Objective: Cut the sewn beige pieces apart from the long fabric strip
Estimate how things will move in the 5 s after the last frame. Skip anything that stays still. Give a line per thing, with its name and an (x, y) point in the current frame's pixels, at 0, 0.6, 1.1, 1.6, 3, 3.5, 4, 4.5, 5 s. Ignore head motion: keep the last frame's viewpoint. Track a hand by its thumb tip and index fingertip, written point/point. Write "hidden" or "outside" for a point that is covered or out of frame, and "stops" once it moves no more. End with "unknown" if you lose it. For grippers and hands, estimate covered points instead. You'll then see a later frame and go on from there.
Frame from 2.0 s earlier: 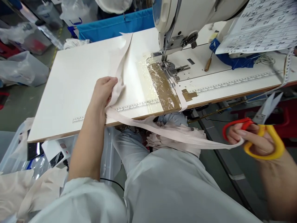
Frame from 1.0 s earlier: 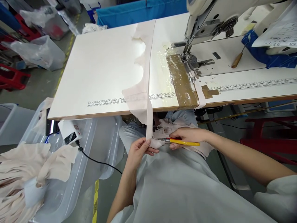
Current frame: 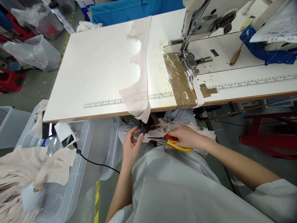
scissors with red and yellow handles: (171, 141) (186, 142) (179, 141) (176, 142) (171, 142) (267, 136) (211, 140) (174, 142) (169, 141)
sewn beige fabric piece: (142, 81) (129, 77) (118, 84) (118, 84) (119, 84) (142, 120) (181, 136) (167, 136) (162, 131)
sewn beige fabric piece: hidden hidden hidden hidden hidden hidden (130, 82) (136, 85) (136, 85)
left hand: (143, 133)/(140, 129) (131, 138)/(129, 140) (153, 139)/(153, 143) (152, 137)/(153, 141) (159, 134)/(158, 136) (129, 67)/(127, 66) (144, 138)/(144, 140) (147, 141)/(149, 144) (147, 139)/(148, 142)
right hand: (164, 147)/(177, 141) (175, 146)/(189, 143) (170, 149)/(182, 143) (168, 148)/(179, 144) (163, 142)/(173, 141) (242, 138)/(239, 144) unknown

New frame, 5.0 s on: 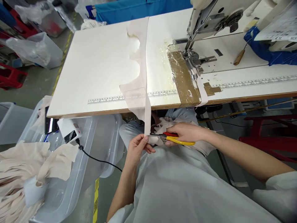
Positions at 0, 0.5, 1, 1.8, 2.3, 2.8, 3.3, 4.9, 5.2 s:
scissors with red and yellow handles: (172, 138) (169, 138) (178, 139) (180, 141) (177, 141) (174, 141) (172, 141) hidden (179, 143)
sewn beige fabric piece: (140, 82) (140, 82) (140, 82) (118, 87) (119, 87) (118, 88) (118, 87) (181, 134) (171, 133)
left hand: (150, 135)/(151, 139) (151, 135)/(152, 140) (143, 123)/(138, 119) (156, 140)/(156, 142) (154, 137)/(154, 141) (152, 135)/(153, 141) (153, 136)/(154, 141) (153, 137)/(153, 141) (152, 141)/(153, 144)
right hand: (165, 144)/(176, 137) (164, 142)/(174, 138) (169, 143)/(182, 140) (171, 147)/(182, 144) (170, 149)/(180, 142) (167, 148)/(179, 142) (165, 148)/(179, 142) unknown

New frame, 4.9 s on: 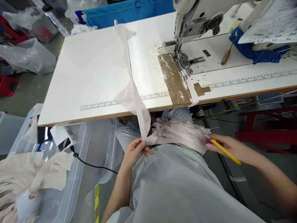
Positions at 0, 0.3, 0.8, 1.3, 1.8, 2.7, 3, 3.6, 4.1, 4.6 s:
scissors with red and yellow handles: hidden (174, 144) (167, 142) (163, 143) (173, 148) (187, 151) (184, 154) (176, 149) (172, 143) (170, 142)
sewn beige fabric piece: (175, 135) (166, 134) (160, 133) (158, 133) (169, 135) hidden hidden hidden hidden hidden
sewn beige fabric piece: (131, 87) (132, 89) (132, 90) (132, 90) (131, 87) (115, 102) (115, 100) (116, 99) (116, 94) (116, 91)
left hand: (147, 140)/(148, 143) (146, 144)/(148, 147) (146, 144)/(148, 147) (147, 145)/(147, 149) (137, 127)/(135, 124) (152, 159)/(155, 149) (153, 153)/(151, 157) (152, 146)/(151, 148) (152, 139)/(151, 143) (153, 137)/(152, 142)

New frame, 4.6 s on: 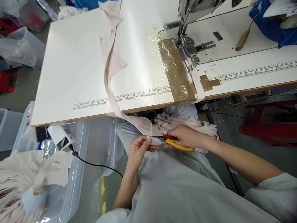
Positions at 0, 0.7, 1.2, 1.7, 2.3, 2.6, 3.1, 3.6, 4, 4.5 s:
scissors with red and yellow handles: (171, 141) (206, 148) (220, 146) (232, 144) (173, 136) (170, 136) (166, 136) (178, 139) (204, 130) (184, 138)
sewn beige fabric piece: (109, 87) (118, 105) (197, 130) (180, 137) (168, 130) (164, 129) (162, 128) (169, 129) hidden hidden
sewn beige fabric piece: hidden hidden (113, 35) (125, 80) (128, 83) (129, 82) (128, 81) (129, 80) (111, 77) (104, 90)
left hand: (152, 137)/(151, 142) (116, 51)/(110, 42) (102, 67)/(109, 77) (146, 138)/(147, 132) (146, 138)/(148, 141) (147, 138)/(149, 141) (147, 138)/(149, 142) (138, 123)/(136, 121) (129, 138)/(128, 138) (151, 136)/(151, 139)
right hand: (164, 146)/(177, 141) (192, 143)/(192, 145) unknown

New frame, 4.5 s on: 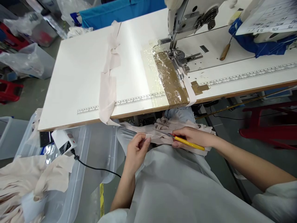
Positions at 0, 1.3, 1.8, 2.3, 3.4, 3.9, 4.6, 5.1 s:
scissors with red and yellow handles: (181, 139) (169, 140) (177, 139) (208, 136) hidden (214, 144) (167, 139) (163, 139)
sewn beige fabric piece: (108, 96) (109, 97) (108, 96) (106, 106) (215, 136) (172, 138) (159, 132) (156, 131)
sewn beige fabric piece: hidden hidden hidden hidden (107, 83) (114, 90) stops
left hand: (150, 137)/(150, 141) (149, 137)/(149, 144) (136, 110)/(135, 113) (87, 89)/(89, 92) (105, 124)/(108, 130) (140, 141)/(142, 142) (141, 144)/(143, 145) (142, 143)/(144, 144)
right hand: (171, 146)/(182, 142) (162, 146)/(176, 138) (165, 142)/(173, 142) (193, 138)/(196, 138) unknown

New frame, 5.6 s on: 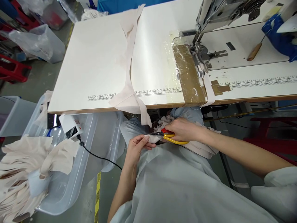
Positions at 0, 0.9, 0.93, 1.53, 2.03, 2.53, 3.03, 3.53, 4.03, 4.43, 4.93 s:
scissors with red and yellow handles: (168, 136) (191, 139) (191, 139) (193, 140) (190, 139) (188, 140) (185, 138) outside (276, 160) (202, 136) (189, 136)
sewn beige fabric piece: (129, 81) (129, 108) (133, 117) (150, 132) (150, 129) (150, 128) (151, 128) (210, 125) (192, 134) (197, 135) (181, 137)
left hand: (150, 136)/(151, 140) (158, 141)/(160, 139) (163, 142)/(166, 140) (172, 133)/(169, 137) (169, 132)/(166, 139) (168, 132)/(166, 139) (170, 132)/(166, 139) (145, 128)/(145, 129) (132, 120)/(135, 120) (182, 151)/(179, 161) (178, 135)/(172, 138)
right hand: (163, 139)/(172, 135) (180, 141)/(193, 140) (180, 142)/(193, 141) (183, 146)/(193, 143) (181, 145)/(193, 141) (179, 144)/(194, 140) (176, 142)/(190, 139) (276, 117)/(267, 122) (253, 155)/(249, 155) (194, 138)/(185, 134) (178, 135)/(185, 135)

